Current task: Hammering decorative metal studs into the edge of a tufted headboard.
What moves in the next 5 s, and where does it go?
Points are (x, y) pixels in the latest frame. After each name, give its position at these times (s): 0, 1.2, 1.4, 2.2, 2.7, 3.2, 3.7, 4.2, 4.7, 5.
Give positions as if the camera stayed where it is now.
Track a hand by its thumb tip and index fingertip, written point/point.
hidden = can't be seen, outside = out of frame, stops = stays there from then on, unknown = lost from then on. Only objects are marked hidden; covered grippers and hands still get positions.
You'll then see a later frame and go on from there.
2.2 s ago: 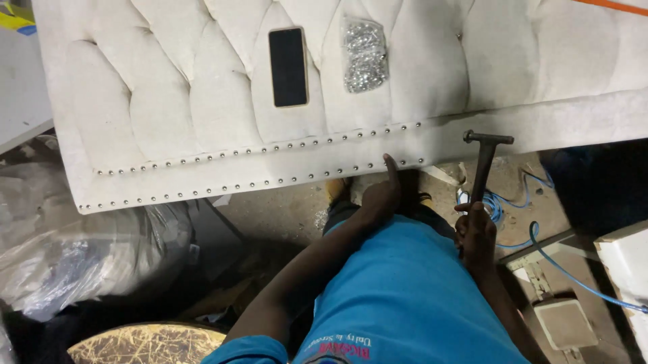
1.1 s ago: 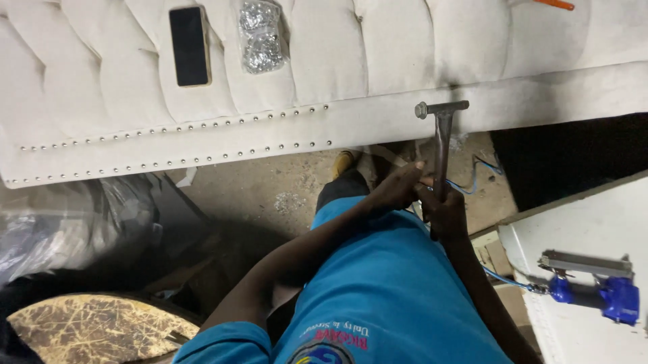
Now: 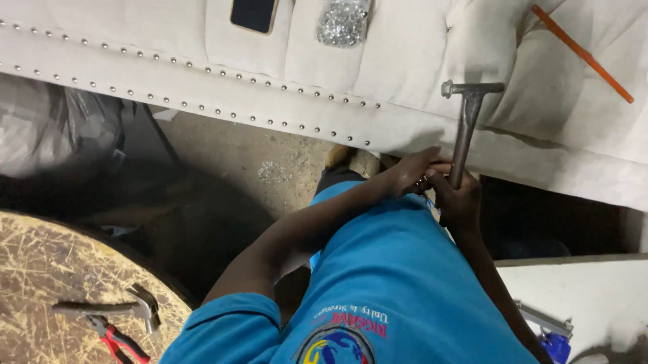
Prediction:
T-shaped metal hammer: (467, 119) (446, 143) (447, 145) (493, 144) (479, 118) (413, 105) (398, 97) (395, 92) (391, 97) (413, 120)
left hand: (444, 143)/(448, 162) (434, 155)/(440, 167) (429, 157)/(436, 170) (450, 162)/(460, 159) (402, 150)/(407, 158) (391, 142)/(393, 157) (388, 140)/(389, 157) stops
right hand: (427, 165)/(429, 170) (418, 193)/(422, 195) (412, 198)/(420, 196) (461, 183)/(450, 189) (445, 163)/(447, 169) (403, 145)/(403, 151) (391, 137)/(390, 144) (385, 133)/(394, 138) (386, 137)/(399, 144) (431, 159)/(420, 159)

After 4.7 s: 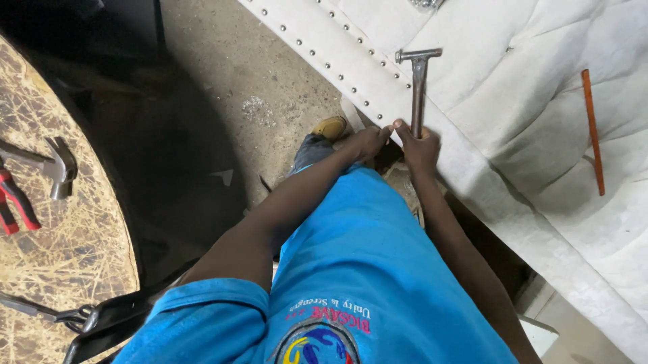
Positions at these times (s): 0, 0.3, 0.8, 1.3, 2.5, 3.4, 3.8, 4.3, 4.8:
T-shaped metal hammer: (419, 86) (432, 116) (411, 150) (431, 149) (430, 127) (466, 141) (461, 138) (489, 110) (455, 152)
silver dome stud: hidden hidden hidden hidden hidden (417, 158) (420, 159) (394, 144) (400, 138)
left hand: (393, 123)/(388, 143) (392, 124)/(388, 142) (391, 126)/(387, 144) (382, 128)/(377, 141) (424, 147)/(414, 176) (414, 163)/(416, 156) (424, 161)/(428, 156) (391, 150)/(392, 151) (397, 143)/(397, 140)
right hand: (394, 121)/(401, 136) (430, 159)/(416, 156) (413, 184)/(421, 170) (422, 188)/(434, 172) (404, 164)/(403, 162) (420, 161)/(418, 160) (420, 162)/(416, 164) (434, 139)/(448, 149) (418, 178)/(427, 185)

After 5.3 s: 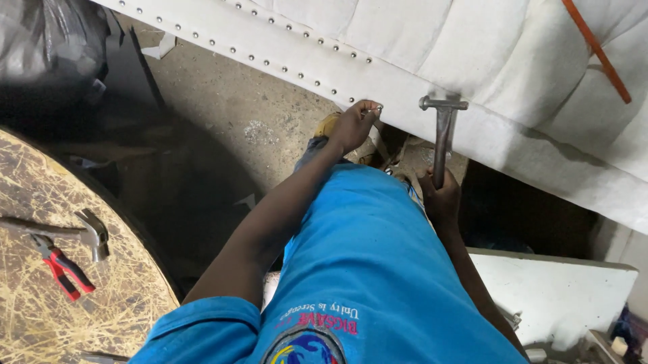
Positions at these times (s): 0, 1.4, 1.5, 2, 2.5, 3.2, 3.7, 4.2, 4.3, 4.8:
T-shaped metal hammer: (442, 133) (410, 128) (418, 129) (405, 133) (410, 125) (414, 136) (414, 111) (414, 111) (423, 108) (429, 91)
left hand: (378, 111)/(379, 109) (376, 111)/(379, 112) (371, 110)/(374, 112) (364, 126)/(365, 127) (363, 132)/(364, 133) (362, 134)/(365, 134) (407, 120)/(413, 149) (406, 120)/(412, 148) (400, 119)/(407, 150) (389, 121)/(388, 124)
right hand: (419, 172)/(426, 175) (417, 160)/(413, 168) (421, 164)/(414, 168) (411, 161)/(408, 169) (414, 159)/(411, 165) (414, 163)/(417, 164) (395, 151)/(391, 148) (387, 153)/(389, 149) (395, 154)/(394, 151) (405, 126)/(404, 124)

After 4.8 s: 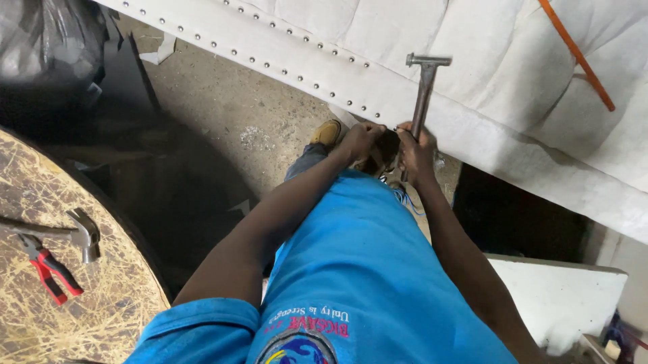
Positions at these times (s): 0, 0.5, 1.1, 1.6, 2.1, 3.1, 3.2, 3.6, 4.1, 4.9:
T-shaped metal hammer: (423, 95) (420, 93) (420, 88) (422, 87) (422, 109) (430, 155) (424, 161) (413, 153) (416, 155) (468, 184)
left hand: (384, 125)/(383, 128) (392, 123)/(386, 138) (386, 117)/(379, 134) (390, 120)/(386, 118) (392, 122)/(384, 122) (385, 136)/(379, 124) (384, 137)/(379, 134) (384, 131)/(382, 134) (382, 135)/(379, 137) (395, 132)/(391, 128)
right hand: (400, 128)/(400, 127) (397, 124)/(395, 125) (395, 122)/(398, 124) (397, 118)/(402, 124) (420, 141)/(410, 153) (425, 178)/(429, 187) (418, 182)/(427, 186) (414, 175)/(422, 187) (415, 177)/(422, 184) (457, 217)/(445, 234)

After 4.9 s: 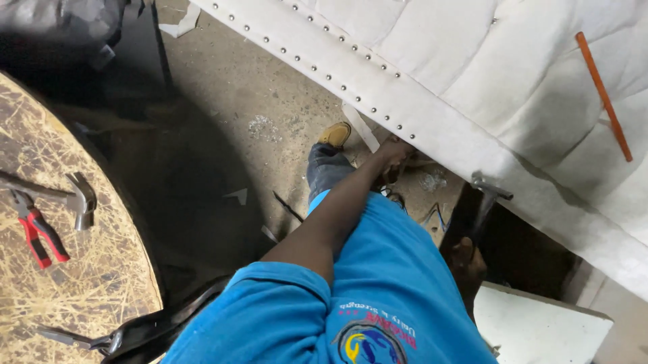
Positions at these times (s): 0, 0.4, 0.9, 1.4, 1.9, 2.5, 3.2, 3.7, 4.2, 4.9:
T-shaped metal hammer: (483, 209) (489, 201) (493, 188) (483, 184) (517, 158) (483, 119) (485, 112) (476, 111) (475, 109) (464, 174)
silver dome stud: hidden hidden hidden hidden hidden hidden (439, 150) (434, 150) (431, 144) (427, 136)
left hand: (414, 146)/(409, 140) (418, 151)/(415, 151) (446, 198)/(444, 209) (469, 192)/(457, 198) (427, 158)/(420, 160) (431, 149)/(418, 155) (437, 148)/(421, 157) (436, 145)/(421, 158) (438, 147)/(423, 157) (432, 146)/(416, 157)
right hand: (467, 240)/(451, 255) (471, 230)/(456, 241) (463, 212)/(452, 227) (447, 217)/(439, 218) (464, 185)/(462, 185) (442, 148)/(447, 147) (444, 145)/(448, 144) (435, 144)/(443, 144) (435, 140)/(443, 148) (462, 207)/(461, 207)

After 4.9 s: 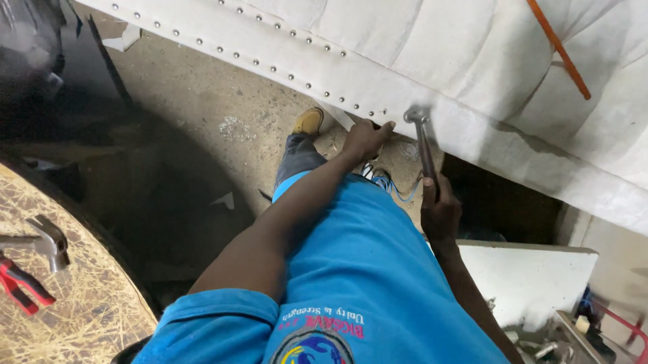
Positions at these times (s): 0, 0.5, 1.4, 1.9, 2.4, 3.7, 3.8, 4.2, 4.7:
T-shaped metal hammer: (424, 144) (391, 92) (442, 79) (434, 80) (421, 80) (429, 139) (434, 140) (422, 143) (429, 145)
silver dome stud: (384, 111) hidden hidden (403, 124) (399, 123) stops
right hand: (427, 177)/(428, 177) (382, 121)/(390, 122) (417, 118)/(414, 125) (409, 113)/(404, 124) (402, 110)/(401, 123) (432, 178)/(438, 162) (434, 176)/(443, 156) (426, 178)/(433, 159) (427, 184)/(439, 167)

